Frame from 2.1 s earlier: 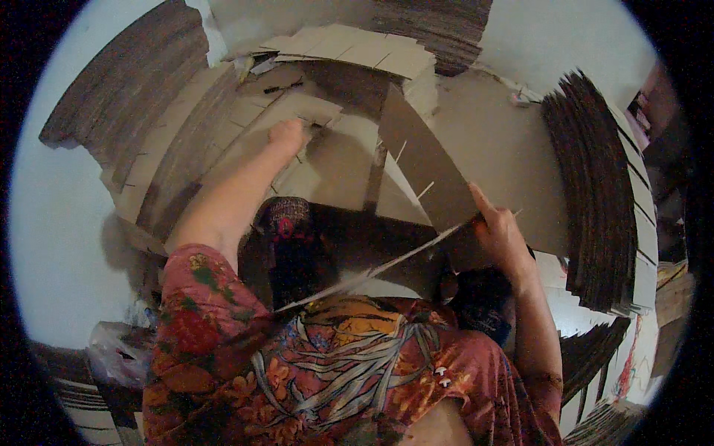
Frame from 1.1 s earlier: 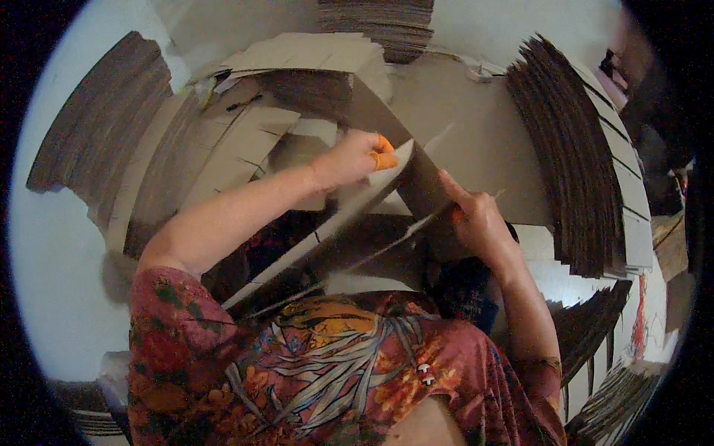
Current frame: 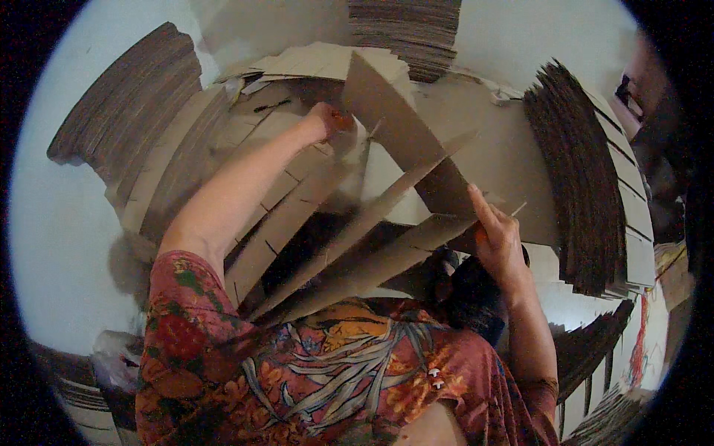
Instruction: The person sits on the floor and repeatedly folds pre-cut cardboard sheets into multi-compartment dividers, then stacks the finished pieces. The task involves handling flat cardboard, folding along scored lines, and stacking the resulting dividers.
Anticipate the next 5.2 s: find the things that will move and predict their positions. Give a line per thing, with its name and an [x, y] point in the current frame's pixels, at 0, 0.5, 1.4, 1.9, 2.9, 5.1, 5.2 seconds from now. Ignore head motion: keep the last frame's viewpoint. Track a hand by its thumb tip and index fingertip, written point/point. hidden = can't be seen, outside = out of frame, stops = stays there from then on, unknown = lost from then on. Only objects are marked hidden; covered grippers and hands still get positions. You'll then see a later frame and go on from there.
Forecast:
partly assembled cardboard divider: [422, 184] [438, 190] [440, 188] [437, 200] [432, 190] [480, 201] [479, 201]
long slotted cardboard strip: [363, 223] [378, 222] [419, 188] hidden hidden hidden hidden
long slotted cardboard strip: [292, 212] [330, 194] [415, 158] hidden hidden hidden hidden
short slotted cardboard sheet: [318, 62] [318, 62] [338, 61] [486, 95] [539, 137] [526, 171] [527, 171]
left hand: [352, 121]/[346, 124] [387, 127]/[382, 134] [360, 79]/[361, 78] [450, 144]/[465, 129] [348, 171]/[352, 163] [460, 173]/[458, 163] [460, 174]/[459, 165]
right hand: [483, 227]/[474, 186] [499, 234]/[490, 191] [534, 174]/[522, 150] [529, 155]/[522, 144] [563, 196]/[564, 186] [528, 244]/[540, 206] [529, 244]/[539, 205]

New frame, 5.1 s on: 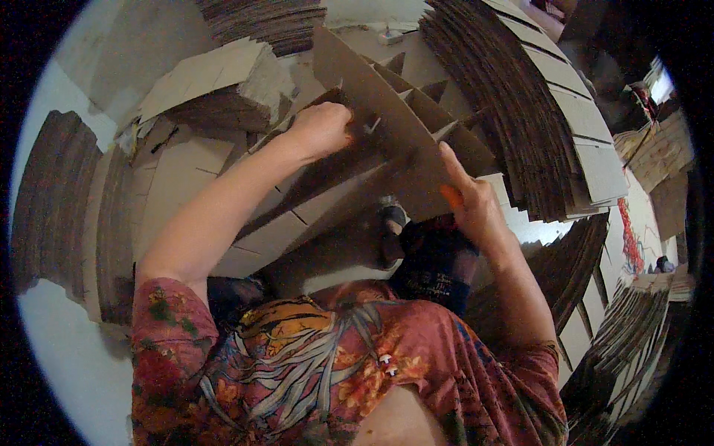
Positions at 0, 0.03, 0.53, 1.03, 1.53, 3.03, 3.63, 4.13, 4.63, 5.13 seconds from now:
partly assembled cardboard divider: [374, 162] [373, 162] [356, 165] [342, 159] [313, 156] [304, 182] [319, 159] [314, 153] [319, 158] [323, 165]
short slotted cardboard sheet: [385, 123] [387, 123] [385, 123] [366, 119] [357, 108] hidden [346, 94] [377, 99] [380, 104] [379, 109]
short slotted cardboard sheet: [206, 76] [206, 76] [206, 76] [206, 76] [206, 76] [379, 99] [353, 116] [355, 116] [351, 119] [348, 115]
left hand: [345, 139]/[340, 128] [346, 139]/[342, 129] [322, 106]/[313, 99] [291, 106]/[288, 103] [231, 90]/[219, 77] [261, 57]/[262, 56] [273, 103]/[269, 96] [350, 197]/[330, 194] [332, 196]/[327, 198] [304, 173]/[299, 156]
right hand: [448, 190]/[447, 144] [450, 190]/[446, 144] [450, 194]/[438, 152] [445, 189]/[425, 140] [424, 155]/[404, 117] [433, 163]/[431, 148] [410, 185]/[411, 176] [418, 179]/[417, 172] [425, 173]/[425, 166] [425, 182]/[424, 132]

